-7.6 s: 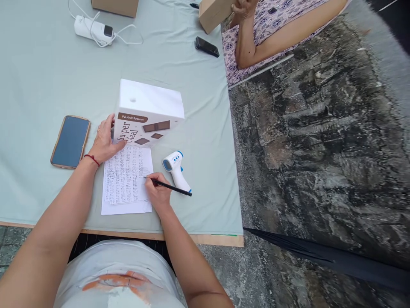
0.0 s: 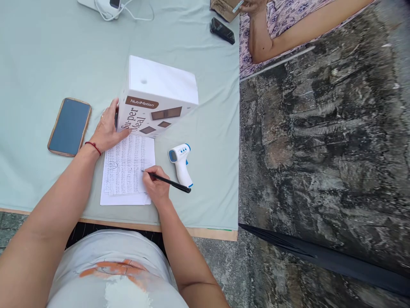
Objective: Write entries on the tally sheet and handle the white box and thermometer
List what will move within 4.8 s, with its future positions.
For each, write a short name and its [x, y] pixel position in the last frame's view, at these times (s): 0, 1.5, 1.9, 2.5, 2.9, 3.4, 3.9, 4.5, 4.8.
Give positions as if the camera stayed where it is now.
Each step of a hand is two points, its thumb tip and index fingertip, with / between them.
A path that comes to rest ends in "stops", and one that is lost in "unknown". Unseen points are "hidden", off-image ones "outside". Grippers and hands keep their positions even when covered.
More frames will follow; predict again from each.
white Super Meal box: hidden hidden hidden [156, 97] [156, 97] [156, 97] [156, 96] [143, 95] [142, 96]
black pen: [167, 181] [169, 181] [168, 181] [172, 181] [170, 181] [167, 187] [130, 155] stops
white and blue infrared thermometer: [181, 164] [181, 164] [181, 164] [181, 164] [181, 164] [181, 164] [181, 164] [176, 152] [160, 138]
right hand: [146, 173]/[146, 175] [148, 174]/[147, 175] [148, 174]/[147, 175] [150, 173]/[150, 175] [149, 173]/[149, 175] [161, 167]/[159, 162] [146, 157]/[145, 147] [169, 158]/[173, 157] [159, 140]/[151, 151]

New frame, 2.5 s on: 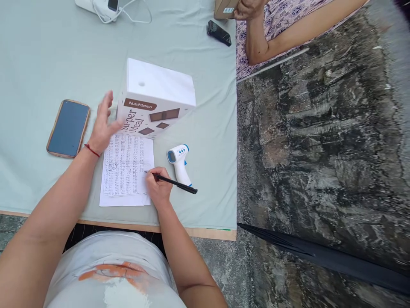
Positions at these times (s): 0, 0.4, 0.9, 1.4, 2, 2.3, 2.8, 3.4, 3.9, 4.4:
white Super Meal box: [154, 98] [154, 98] [154, 98] [154, 98] [141, 97] [140, 98] [142, 97] [142, 98] [143, 94] [142, 94]
black pen: [171, 181] [169, 181] [166, 188] [129, 157] stops
white and blue infrared thermometer: [179, 164] [179, 164] [179, 164] [179, 164] [175, 153] [158, 139] [150, 138] [150, 138] [172, 155] [178, 159]
left hand: [92, 101]/[109, 92] [75, 91]/[98, 92] unknown
right hand: [149, 174]/[149, 176] [148, 174]/[148, 176] [160, 168]/[158, 163] [145, 158]/[144, 148] [168, 159]/[172, 157] [157, 141]/[149, 152] [149, 139]/[142, 149] [148, 139]/[143, 148] [166, 159]/[158, 167] [170, 165]/[167, 163]

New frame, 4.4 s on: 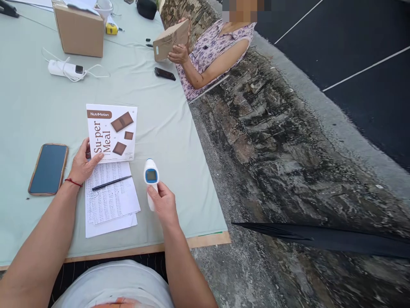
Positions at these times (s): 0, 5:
white Super Meal box: [111, 133] [127, 138]
black pen: [111, 182] [149, 202]
left hand: [105, 153]/[97, 138] [116, 167]/[105, 141]
right hand: [148, 185]/[147, 183] [134, 198]/[136, 201]

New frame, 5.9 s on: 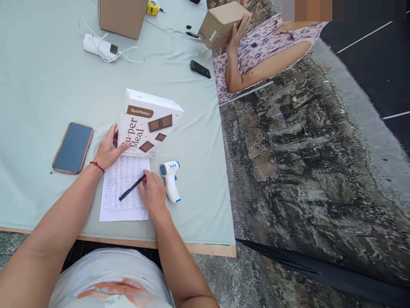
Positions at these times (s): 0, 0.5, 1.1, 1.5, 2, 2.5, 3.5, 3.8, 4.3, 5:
white Super Meal box: [147, 123] [140, 123] [139, 126] [137, 125] [134, 122] [135, 121] [139, 121] [142, 126] [146, 131] [149, 129]
black pen: [133, 187] [125, 168] [125, 168] [125, 168] [125, 168] [125, 168] [125, 168] [125, 168] [129, 178] [167, 198]
white and blue infrared thermometer: [170, 179] [169, 174] [163, 133] [161, 131] [165, 126] [176, 155] [173, 174] [177, 181] stops
left hand: [132, 143]/[119, 123] [124, 134]/[121, 126] [122, 136]/[121, 127] [121, 136]/[121, 127] [124, 138]/[121, 127] [124, 134]/[122, 126] [127, 140]/[117, 115] [126, 143]/[116, 117] [129, 150]/[121, 125] [132, 152]/[126, 128]
right hand: [144, 180]/[140, 170] [163, 181]/[172, 176] [157, 135]/[153, 146] [155, 133]/[151, 145] [155, 130]/[149, 138] [162, 161]/[153, 163] [166, 179]/[172, 175] [152, 176]/[150, 169] [144, 179]/[140, 180] [144, 191]/[143, 192]

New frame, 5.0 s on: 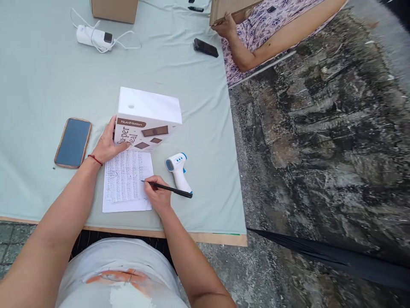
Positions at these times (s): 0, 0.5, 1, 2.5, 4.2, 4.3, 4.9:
white Super Meal box: [147, 120] [147, 119] [147, 119] [147, 119] [147, 117] [143, 117] [138, 118]
black pen: [167, 188] [164, 189] [166, 188] [165, 188] [154, 190] [147, 185] [131, 163]
white and blue infrared thermometer: [179, 172] [179, 172] [179, 172] [179, 172] [179, 172] [179, 172] [174, 164]
left hand: [131, 145]/[124, 121] [132, 145]/[126, 119] [132, 145]/[126, 120] [132, 145]/[126, 120] [131, 140]/[123, 118] [130, 136]/[122, 117] [124, 129]/[120, 121]
right hand: [145, 183]/[145, 184] [145, 184]/[143, 186] [145, 184]/[144, 185] [147, 183]/[146, 185] [158, 175]/[154, 168] [156, 173]/[150, 165] [167, 173]/[175, 163]

